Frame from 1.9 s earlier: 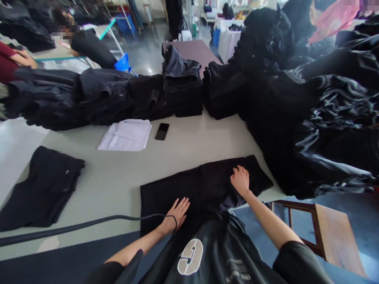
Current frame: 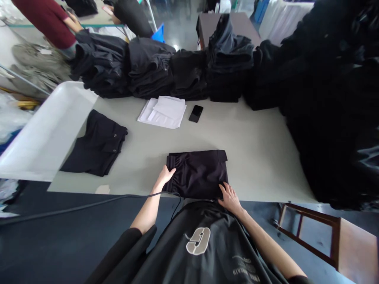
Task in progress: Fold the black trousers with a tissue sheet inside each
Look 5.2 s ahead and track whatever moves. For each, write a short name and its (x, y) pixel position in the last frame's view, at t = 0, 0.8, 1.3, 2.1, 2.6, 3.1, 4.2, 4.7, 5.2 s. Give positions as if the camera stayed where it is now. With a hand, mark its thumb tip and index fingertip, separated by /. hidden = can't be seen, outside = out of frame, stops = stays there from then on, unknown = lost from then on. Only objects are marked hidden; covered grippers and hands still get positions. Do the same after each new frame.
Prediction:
black trousers: (197, 174) (203, 174) (214, 173) (205, 172) (206, 175) (202, 177) (205, 174) (202, 171) (214, 166)
left hand: (174, 169)/(169, 167) (219, 153)/(215, 145) (225, 147)/(221, 147) (176, 171)/(176, 170) (173, 193)/(176, 190) (182, 180)/(185, 183) (179, 174)/(178, 171) (185, 167)/(183, 166) (199, 159)/(195, 157)
right hand: (221, 198)/(218, 185) (232, 192)/(231, 185) (240, 197)/(238, 197) (222, 176)/(218, 176) (183, 164)/(181, 159) (190, 166)/(183, 166) (229, 177)/(235, 172) (230, 175)/(229, 173) (245, 165)/(244, 162)

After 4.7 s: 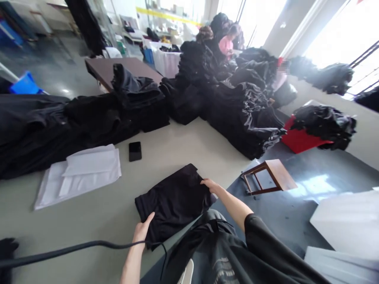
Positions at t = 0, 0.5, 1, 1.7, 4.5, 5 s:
black trousers: (175, 202) (182, 188) (270, 107) (262, 121) hidden hidden
black trousers: (7, 256) hidden hidden hidden hidden (133, 206)
left hand: (153, 213)/(152, 214) (164, 193)/(159, 194) (262, 116)/(253, 113) (258, 124)/(252, 125) unknown
right hand: (199, 184)/(198, 183) (203, 169)/(201, 167) (292, 94)/(290, 91) (267, 118)/(272, 113) (181, 205)/(184, 205) (188, 182)/(183, 189)

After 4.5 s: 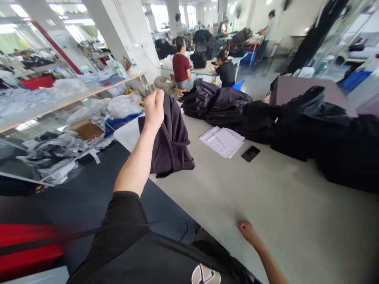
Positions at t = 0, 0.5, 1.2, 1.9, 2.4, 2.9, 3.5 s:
black trousers: (169, 138) (246, 186) (245, 225) (250, 223) (248, 220) (268, 230) (243, 222)
left hand: (162, 88)/(160, 102) (314, 154)/(277, 154) (267, 229)/(270, 224) (249, 228)/(247, 222) (254, 219)/(252, 207) (252, 220)/(251, 202) (308, 253)/(302, 224)
right hand: (238, 225)/(241, 230) (271, 226)/(258, 222) (282, 237)/(275, 230) (270, 239)/(265, 230) (274, 226)/(272, 230) (302, 239)/(290, 228) (288, 238)/(281, 230)

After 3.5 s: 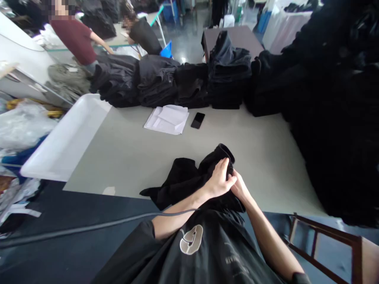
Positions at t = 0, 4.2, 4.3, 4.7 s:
black trousers: (192, 181) (224, 172) (225, 175) (222, 172)
left hand: (234, 176)/(231, 158) (151, 182)/(155, 181) (163, 165)/(166, 161) (186, 164)/(186, 162)
right hand: (224, 174)/(222, 170) (286, 181)/(286, 179) (283, 175)/(293, 175) (253, 165)/(260, 160)

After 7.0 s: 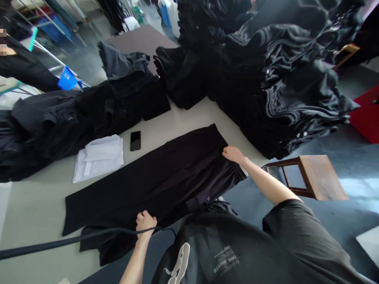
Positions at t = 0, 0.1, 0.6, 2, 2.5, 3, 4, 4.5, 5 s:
black trousers: (160, 188) (159, 188) (159, 189) (170, 187) (162, 176) (158, 176) (184, 186) (183, 187) (167, 196)
left hand: (152, 216)/(146, 213) (153, 215)/(149, 211) (173, 224)/(177, 213) (97, 268)/(103, 256) unknown
right hand: (224, 154)/(223, 156) (218, 160)/(218, 162) (236, 168)/(236, 170) (249, 170)/(251, 166) (227, 137)/(227, 137) (219, 142)/(227, 137) (170, 174)/(168, 166) (171, 175)/(168, 168) (163, 192)/(160, 187)

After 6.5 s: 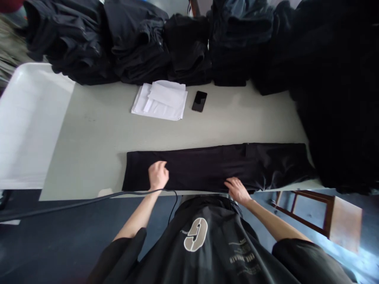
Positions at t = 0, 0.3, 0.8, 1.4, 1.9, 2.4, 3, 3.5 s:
white tissue sheet: (166, 95) (166, 95) (166, 95) (166, 95) (166, 96) (167, 97) (166, 100) (159, 86)
left hand: (165, 169)/(166, 162) (201, 165)/(204, 156) (205, 175)/(210, 166) (173, 163)/(176, 156) (168, 108)/(168, 100) (171, 101)/(173, 102) (162, 101)/(165, 103) (159, 73)/(161, 75)
right hand: (231, 189)/(224, 183) (220, 190)/(214, 181) (240, 182)/(238, 175) (232, 166)/(228, 163) (224, 158)/(226, 159) (225, 160)/(226, 159) (224, 159)/(226, 159) (225, 154)/(223, 155)

